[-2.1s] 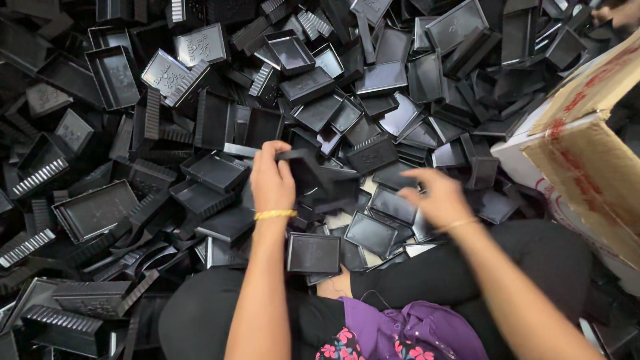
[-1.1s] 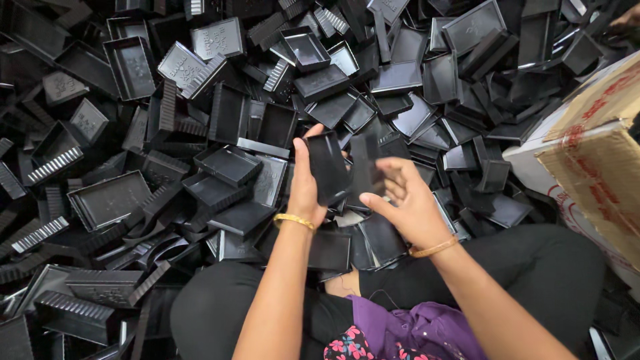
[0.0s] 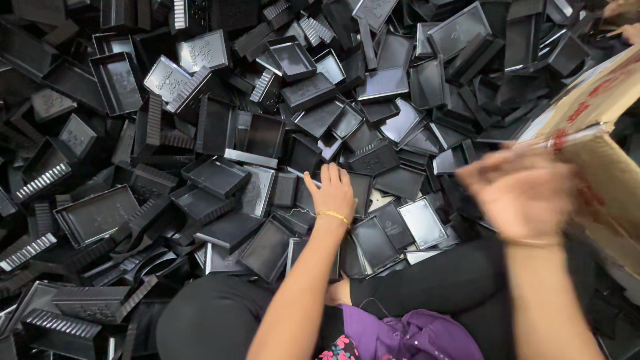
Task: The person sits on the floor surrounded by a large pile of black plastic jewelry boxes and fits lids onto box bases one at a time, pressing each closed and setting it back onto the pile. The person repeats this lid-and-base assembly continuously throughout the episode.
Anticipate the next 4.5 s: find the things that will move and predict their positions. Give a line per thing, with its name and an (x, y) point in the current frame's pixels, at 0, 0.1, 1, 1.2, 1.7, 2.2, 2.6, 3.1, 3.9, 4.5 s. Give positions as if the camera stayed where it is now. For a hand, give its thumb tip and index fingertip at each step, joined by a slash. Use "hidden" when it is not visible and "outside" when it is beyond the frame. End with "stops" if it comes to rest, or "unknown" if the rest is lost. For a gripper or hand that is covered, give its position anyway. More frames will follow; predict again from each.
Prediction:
black plastic box base: hidden hidden (315, 189) (336, 201) (326, 215) hidden hidden hidden hidden hidden
black plastic box lid: (399, 181) (399, 181) (389, 196) (357, 197) (338, 207) hidden hidden hidden hidden hidden
black plastic box base: (373, 158) (373, 158) (373, 158) (373, 158) (373, 158) (376, 162) (378, 166) (339, 198) (356, 213) hidden
black plastic box lid: hidden hidden hidden hidden hidden hidden hidden (366, 186) (364, 203) hidden
black plastic box base: (216, 176) (216, 176) (216, 176) (216, 176) (216, 176) (216, 176) (216, 176) (216, 176) (216, 176) (277, 163)
left hand: (353, 188)/(342, 165) (352, 186)/(347, 168) (302, 176)/(305, 155) (321, 174)/(342, 160) (302, 166)/(314, 181) (397, 154)/(398, 132) (365, 163)/(364, 130) (341, 165)/(360, 164) (336, 164)/(332, 176) (302, 177)/(290, 156)
right hand: (522, 176)/(499, 164) (422, 192)/(418, 184) (382, 204)/(396, 174) (354, 205)/(360, 176) (333, 245)/(339, 234) (537, 154)/(515, 141) (414, 201)/(417, 187) (367, 215)/(378, 183) (368, 224)/(381, 215) (428, 225)/(433, 193)

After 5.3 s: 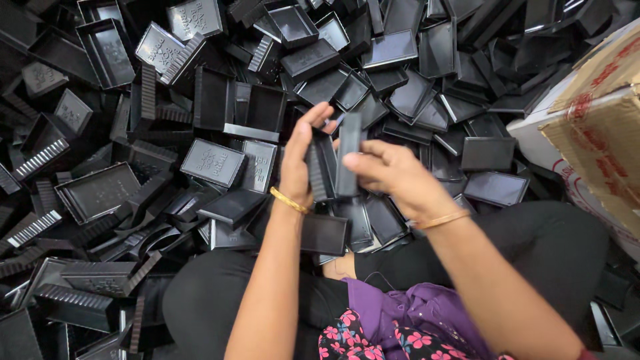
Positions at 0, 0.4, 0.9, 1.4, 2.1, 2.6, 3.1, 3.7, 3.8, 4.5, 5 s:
black plastic box base: (320, 167) (334, 181) (509, 74) hidden hidden hidden hidden hidden hidden hidden hidden
black plastic box lid: (348, 155) (343, 180) (516, 70) hidden hidden hidden hidden hidden hidden hidden hidden
black plastic box base: hidden hidden hidden (274, 138) (328, 139) (334, 140) (504, 53) hidden hidden hidden hidden
black plastic box lid: hidden hidden hidden hidden (354, 131) (341, 137) (508, 49) hidden hidden hidden hidden
black plastic box base: hidden hidden hidden hidden hidden hidden (330, 119) (307, 68) (311, 76) (327, 99) (332, 123)
black plastic box lid: hidden hidden hidden hidden hidden hidden hidden (399, 123) (395, 113) (340, 102) (338, 116)
left hand: (302, 124)/(321, 106) (313, 129)/(339, 143) (289, 138)/(280, 135) (289, 151)/(258, 121) (316, 104)/(329, 106) (320, 91)/(339, 109) (328, 95)/(323, 101) (283, 64)/(281, 45) (273, 63)/(289, 52) (309, 71)/(328, 64) (304, 73)/(317, 98)
right hand: (355, 162)/(349, 151) (342, 186)/(332, 183) (482, 140)/(465, 133) (378, 173)/(363, 154) (350, 130)/(363, 103) (336, 132)/(326, 131) (508, 80)/(481, 71) (385, 133)/(399, 105) (387, 109)/(398, 85) (328, 128)/(347, 97) (334, 141)/(346, 135)

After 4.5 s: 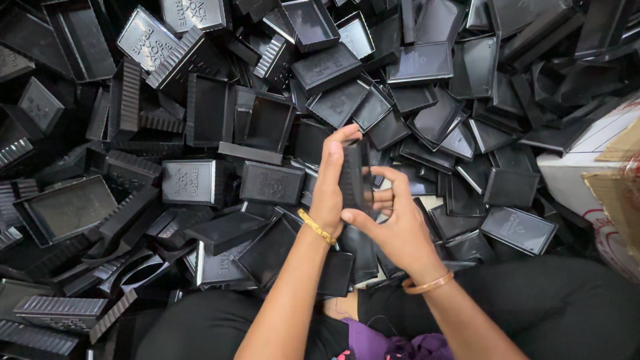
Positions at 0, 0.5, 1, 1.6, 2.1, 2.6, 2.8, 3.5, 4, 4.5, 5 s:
black plastic box base: (350, 180) (355, 220) hidden hidden hidden hidden hidden hidden hidden hidden hidden
black plastic box lid: (366, 180) (364, 210) hidden hidden hidden hidden hidden hidden hidden hidden hidden
black plastic box base: (272, 184) (272, 184) (289, 201) (312, 225) (335, 259) (331, 289) outside hidden hidden hidden hidden
black plastic box lid: hidden hidden (439, 247) (413, 238) (353, 280) (343, 305) outside hidden hidden hidden hidden
black plastic box base: hidden hidden hidden hidden hidden hidden hidden (234, 284) (320, 291) (324, 339) outside
black plastic box lid: hidden hidden hidden hidden hidden hidden hidden (339, 332) (366, 286) (337, 326) outside
left hand: (330, 145)/(354, 130) (323, 152)/(336, 176) (295, 229)/(303, 218) (283, 213)/(299, 182) (308, 233)/(347, 217) (280, 250)/(302, 257) (291, 264)/(270, 254) (203, 283)/(206, 228) (283, 244)/(325, 228) (289, 271)/(296, 269) (314, 295)/(289, 257)
right hand: (348, 217)/(374, 171) (357, 249)/(372, 233) (465, 242)/(465, 221) (397, 264)/(423, 219) (351, 316)/(357, 266) (361, 331)/(376, 308) outside (336, 345)/(345, 300) (356, 328)/(383, 259) outside/(334, 319) outside

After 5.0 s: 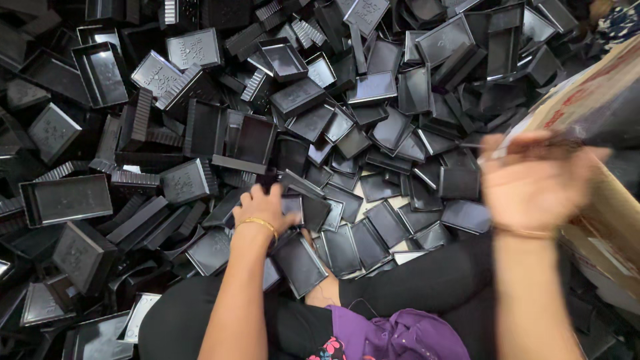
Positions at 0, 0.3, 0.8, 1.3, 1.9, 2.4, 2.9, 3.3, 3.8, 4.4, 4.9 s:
black plastic box base: (288, 208) (312, 204) (304, 182) (304, 189) (341, 166) hidden hidden hidden hidden hidden hidden
black plastic box lid: (387, 224) (384, 216) (372, 156) (312, 188) (345, 162) hidden hidden hidden hidden hidden hidden
black plastic box base: hidden hidden hidden hidden hidden (222, 156) (288, 191) (300, 196) (302, 206) hidden hidden
black plastic box lid: hidden hidden hidden hidden (364, 242) (354, 238) (305, 188) (311, 196) (309, 197) hidden hidden
black plastic box base: hidden hidden hidden hidden hidden hidden hidden hidden hidden (239, 217) (313, 181)
black plastic box lid: hidden hidden hidden hidden hidden (292, 207) hidden hidden hidden (297, 210) (320, 216)
left hand: (302, 210)/(282, 188) (307, 207)/(300, 186) (275, 149)/(294, 146) (280, 149)/(303, 157) (267, 152)/(265, 151) (238, 163)/(196, 136) (269, 147)/(296, 145) (281, 156)/(306, 147) (279, 157)/(285, 175) (274, 206)/(260, 195) (317, 174)/(306, 159)
right hand: (578, 144)/(544, 135) (368, 213)/(386, 187) (370, 177)/(376, 177) (319, 212)/(315, 194) (388, 177)/(391, 175) (344, 225)/(346, 215) (302, 208)/(317, 180) (301, 213)/(307, 185) (301, 233)/(311, 223) (287, 221)/(314, 192) (319, 194)/(304, 192)

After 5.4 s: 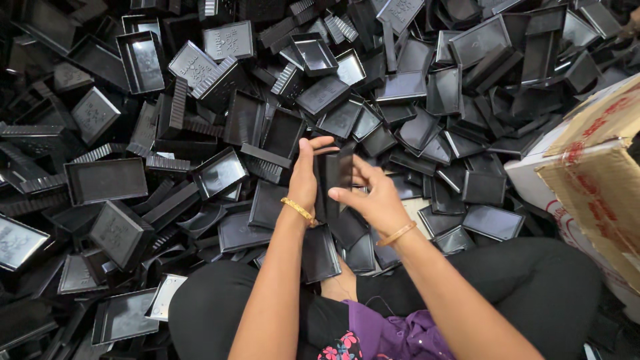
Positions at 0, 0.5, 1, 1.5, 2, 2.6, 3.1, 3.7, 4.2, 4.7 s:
black plastic box base: (325, 185) (329, 193) (331, 203) hidden hidden hidden hidden hidden hidden hidden
black plastic box lid: (341, 180) (339, 192) (340, 194) hidden hidden hidden hidden hidden hidden hidden
black plastic box base: hidden hidden hidden (278, 163) (332, 177) (334, 185) (342, 191) hidden hidden hidden
black plastic box lid: hidden hidden hidden hidden (373, 174) (355, 184) (351, 189) hidden hidden hidden
black plastic box base: hidden hidden hidden hidden (265, 164) (265, 164) (265, 164) (273, 167) (278, 160) (325, 144)
black plastic box lid: hidden hidden hidden hidden hidden hidden hidden (403, 202) (401, 189) (404, 141)
left hand: (301, 143)/(330, 143) (309, 149)/(336, 150) (306, 150)/(314, 164) (285, 167)/(290, 148) (326, 166)/(324, 138) (318, 147)/(339, 150) (319, 143)/(338, 154) (282, 172)/(269, 157) (283, 161)/(285, 135) (297, 133)/(303, 120)
right hand: (336, 194)/(341, 161) (332, 207)/(332, 179) (342, 222)/(356, 216) (377, 188)/(382, 171) (389, 168)/(393, 149) (353, 202)/(358, 161) (353, 195)/(345, 184) (612, 142)/(591, 130) (389, 211)/(390, 182) (407, 152)/(393, 155)

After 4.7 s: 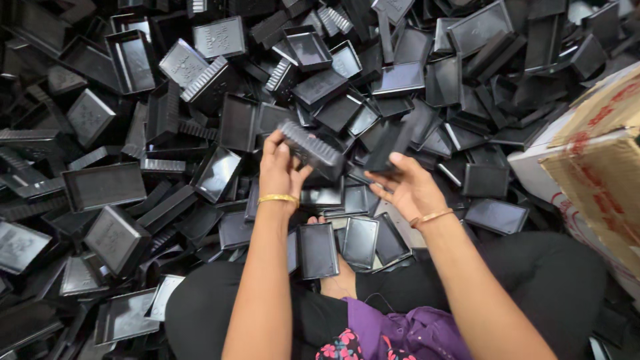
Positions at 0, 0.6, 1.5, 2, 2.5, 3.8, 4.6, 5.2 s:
black plastic box base: (311, 150) (311, 174) hidden hidden hidden hidden hidden hidden
black plastic box lid: (391, 146) (322, 174) hidden hidden hidden hidden hidden hidden
black plastic box base: hidden hidden (298, 147) (304, 141) (327, 176) hidden hidden hidden
black plastic box lid: hidden (394, 180) (394, 180) (359, 160) (342, 166) hidden hidden hidden
black plastic box base: hidden hidden hidden hidden hidden hidden (340, 132) (328, 179)
black plastic box lid: hidden hidden hidden hidden hidden hidden (435, 174) (338, 177)
left hand: (281, 140)/(289, 125) (289, 140)/(311, 140) (282, 144)/(284, 137) (287, 142)/(287, 128) (320, 139)/(326, 137) (374, 124)/(366, 114) (340, 153)/(331, 140) (314, 141)/(331, 149)
right hand: (395, 156)/(383, 158) (321, 199)/(323, 172) (391, 151)/(384, 141) (373, 169)/(378, 144) (334, 191)/(350, 159) (561, 114)/(533, 95) (411, 171)/(415, 161) (336, 187)/(342, 146)

